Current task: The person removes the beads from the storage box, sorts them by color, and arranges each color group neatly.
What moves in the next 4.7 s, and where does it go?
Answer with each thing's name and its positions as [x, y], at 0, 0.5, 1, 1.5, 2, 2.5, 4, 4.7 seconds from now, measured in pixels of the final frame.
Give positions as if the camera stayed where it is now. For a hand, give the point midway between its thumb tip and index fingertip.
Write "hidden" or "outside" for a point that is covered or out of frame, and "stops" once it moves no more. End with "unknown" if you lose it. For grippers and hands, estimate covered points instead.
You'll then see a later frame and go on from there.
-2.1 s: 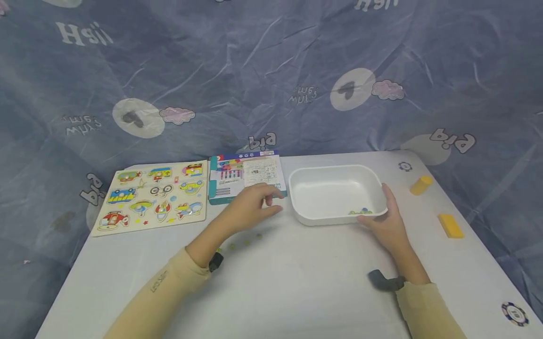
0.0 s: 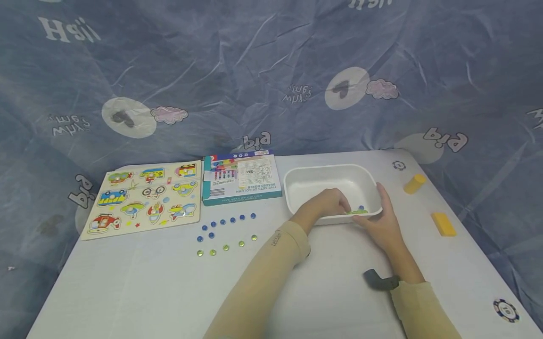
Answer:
blue glass bead: hidden [345, 197] [343, 184] [262, 192] [223, 222] [220, 230] stops
left hand: [353, 215] [357, 201] [351, 186] [270, 194] [230, 225] [229, 233] [344, 202] [356, 210]

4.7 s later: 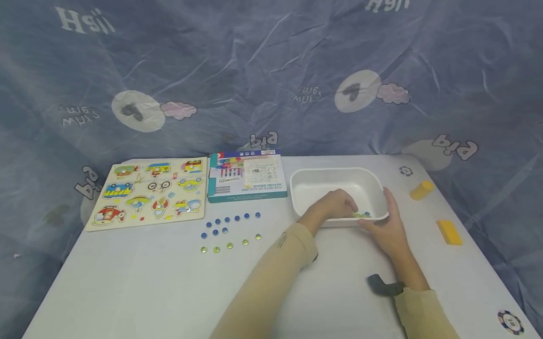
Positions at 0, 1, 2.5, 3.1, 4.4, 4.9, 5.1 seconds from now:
yellow-green glass bead: hidden [348, 208] [291, 200] [203, 247] [198, 262] stops
left hand: [362, 214] [362, 216] [299, 204] [210, 251] [205, 265] [262, 226] [307, 215]

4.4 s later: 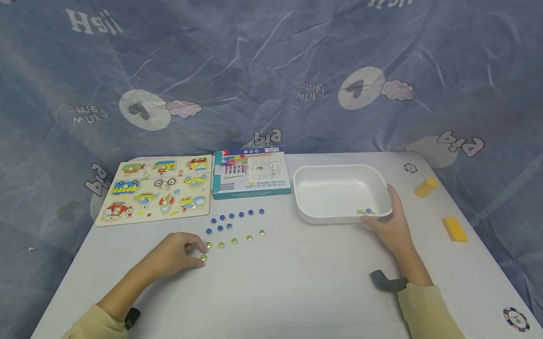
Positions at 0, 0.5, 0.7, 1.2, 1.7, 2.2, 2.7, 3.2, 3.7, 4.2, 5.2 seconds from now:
yellow-green glass bead: hidden hidden hidden hidden hidden hidden hidden hidden [365, 196] [345, 188] [217, 245]
left hand: [210, 260] [265, 221] [309, 211] [350, 206] [361, 211] [363, 213] [367, 216] [368, 217] [373, 198] [353, 190] [224, 250]

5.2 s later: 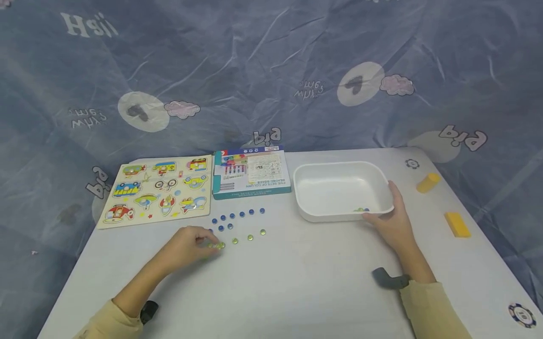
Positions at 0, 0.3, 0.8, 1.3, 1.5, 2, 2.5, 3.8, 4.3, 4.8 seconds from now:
yellow-green glass bead: hidden hidden hidden hidden hidden hidden hidden hidden [360, 195] [333, 185]
left hand: [225, 250] [226, 254] [225, 258] [225, 254] [235, 242] [315, 210] [358, 205] [366, 211] [370, 198] [342, 188]

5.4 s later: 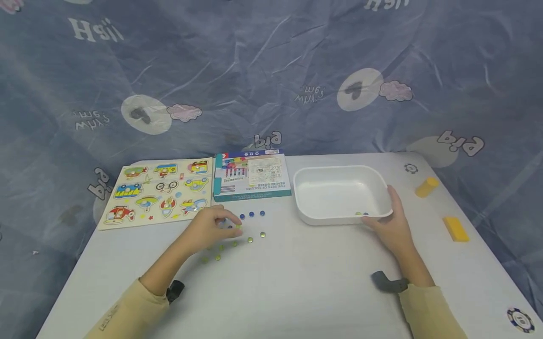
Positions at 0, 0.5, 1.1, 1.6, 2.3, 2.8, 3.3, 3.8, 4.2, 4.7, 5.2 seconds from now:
yellow-green glass bead: [238, 227] [231, 251] [230, 251] hidden hidden [230, 252] stops
yellow-green glass bead: [358, 214] [358, 214] [358, 214] [358, 214] [358, 214] [358, 214] hidden hidden hidden [357, 207] [356, 191]
left hand: [248, 229] [239, 255] [238, 255] [240, 250] [337, 205] [363, 207] [366, 213] [367, 214] [366, 213] [366, 213] [365, 194]

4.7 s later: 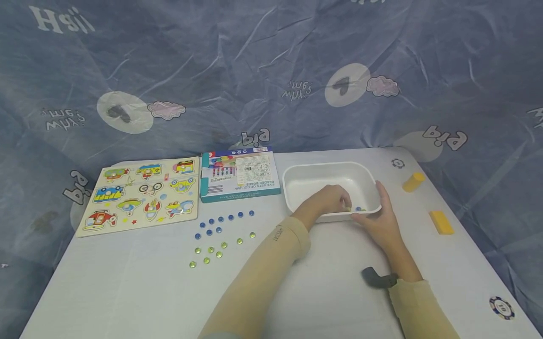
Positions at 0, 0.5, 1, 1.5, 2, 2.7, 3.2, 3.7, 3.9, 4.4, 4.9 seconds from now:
yellow-green glass bead: [346, 204] [346, 189] [298, 194] [232, 231] [231, 252] stops
left hand: [356, 210] [355, 191] [306, 197] [240, 235] [238, 256] [237, 255] [239, 253] [285, 222] [313, 207] [344, 201] [350, 208]

